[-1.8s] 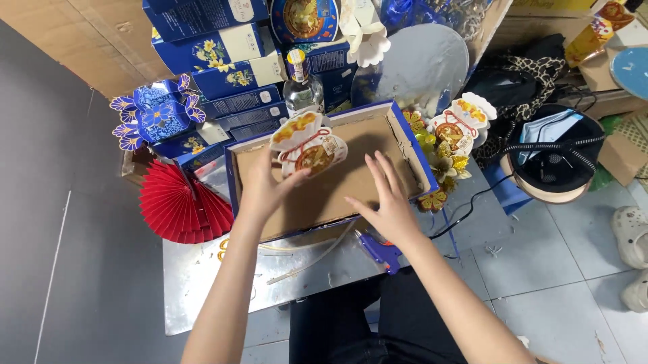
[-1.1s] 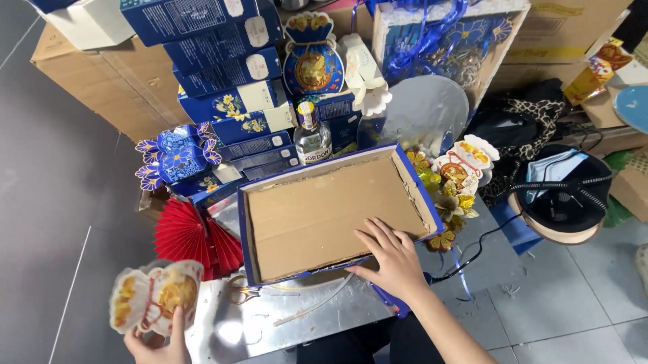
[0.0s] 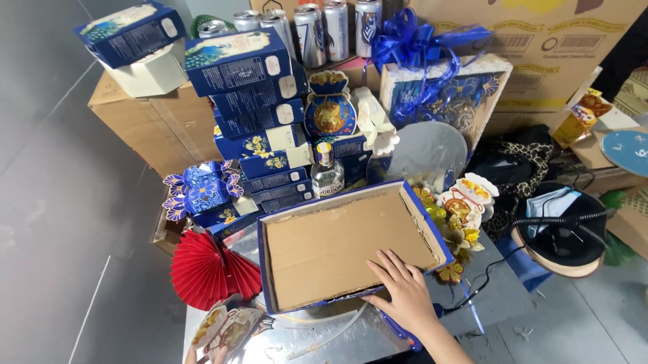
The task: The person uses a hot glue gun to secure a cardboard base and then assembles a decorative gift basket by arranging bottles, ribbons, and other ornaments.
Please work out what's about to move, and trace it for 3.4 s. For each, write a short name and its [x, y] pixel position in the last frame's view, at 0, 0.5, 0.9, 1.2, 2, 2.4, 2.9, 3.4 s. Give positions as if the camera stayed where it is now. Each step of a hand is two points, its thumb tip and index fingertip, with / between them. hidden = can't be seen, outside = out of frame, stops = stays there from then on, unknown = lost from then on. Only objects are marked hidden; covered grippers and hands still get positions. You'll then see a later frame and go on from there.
left hand: [233, 336]/[199, 328] outside/[170, 360] [306, 318]/[301, 301] [312, 316]/[309, 302] stops
right hand: [364, 297]/[368, 261] [366, 295]/[370, 260] [372, 286]/[378, 247] [419, 135]/[440, 96] [434, 147]/[434, 124] [433, 142]/[436, 120] [431, 135]/[434, 133] [435, 132]/[438, 131]

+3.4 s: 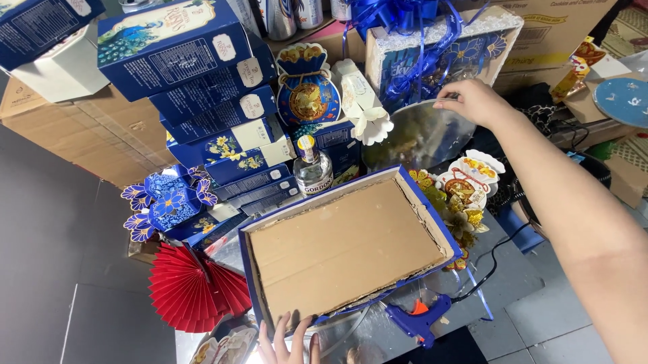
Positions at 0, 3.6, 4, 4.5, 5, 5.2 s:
round white board: [419, 136] hidden hidden hidden [588, 87] [493, 233]
large blue ribbon bow: [390, 9] hidden hidden hidden [454, 104] [446, 200]
left hand: [313, 334]/[309, 321] [315, 328]/[310, 313] [314, 326]/[310, 313] [314, 327]/[311, 314] [315, 331]/[313, 318] [330, 320]/[341, 303]

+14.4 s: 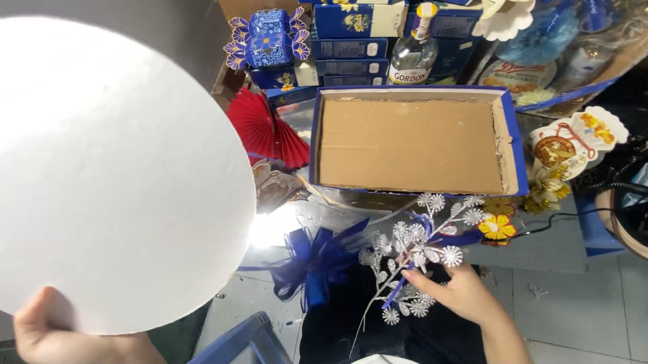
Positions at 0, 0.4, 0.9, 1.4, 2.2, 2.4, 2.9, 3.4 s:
round white board: [106, 177] [164, 262] [189, 258] [214, 238] [216, 238] stops
silver flower sprig: [417, 253] [354, 238] [283, 248] [289, 237] [254, 234] stops
left hand: [44, 290]/[38, 252] [142, 316]/[138, 301] [170, 299]/[157, 287] [195, 271]/[198, 264] [216, 275]/[221, 266] [222, 287]/[226, 281] [258, 287]/[279, 298] [317, 192]/[304, 175]
right hand: [411, 276]/[407, 257] [359, 263]/[351, 258] [293, 246]/[294, 242] [297, 244]/[301, 241] [260, 239]/[266, 237] [275, 242]/[281, 234] [397, 210]/[383, 219] [517, 189]/[523, 182]

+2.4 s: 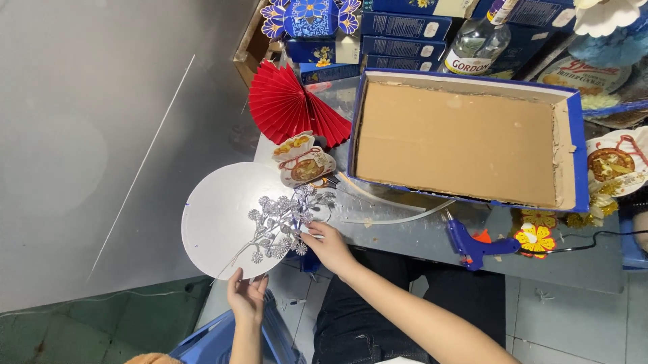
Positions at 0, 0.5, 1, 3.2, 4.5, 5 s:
round white board: [239, 220] [266, 225] stops
silver flower sprig: [283, 222] [300, 233] stops
blue cardboard-lined tray: [466, 140] [466, 140] [456, 147] [438, 182] stops
lace-trimmed gift box with blue ribbon: [597, 66] [597, 66] [597, 66] outside hidden hidden
left hand: [241, 271]/[244, 265] [278, 275]/[297, 288] [360, 189]/[344, 167] unknown
right hand: [302, 233]/[306, 223] [449, 219]/[429, 226] [580, 209]/[584, 200] outside unknown

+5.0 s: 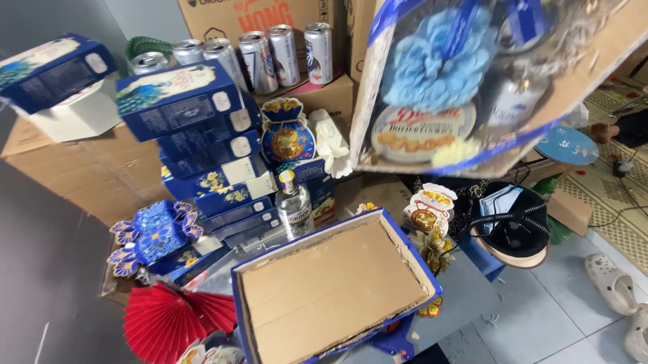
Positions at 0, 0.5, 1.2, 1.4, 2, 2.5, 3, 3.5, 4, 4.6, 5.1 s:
lace-trimmed gift box with blue ribbon: hidden [352, 203] [320, 243] [317, 246] [314, 230] [312, 225] [309, 214] [309, 208] [321, 211] [320, 211] [327, 217]

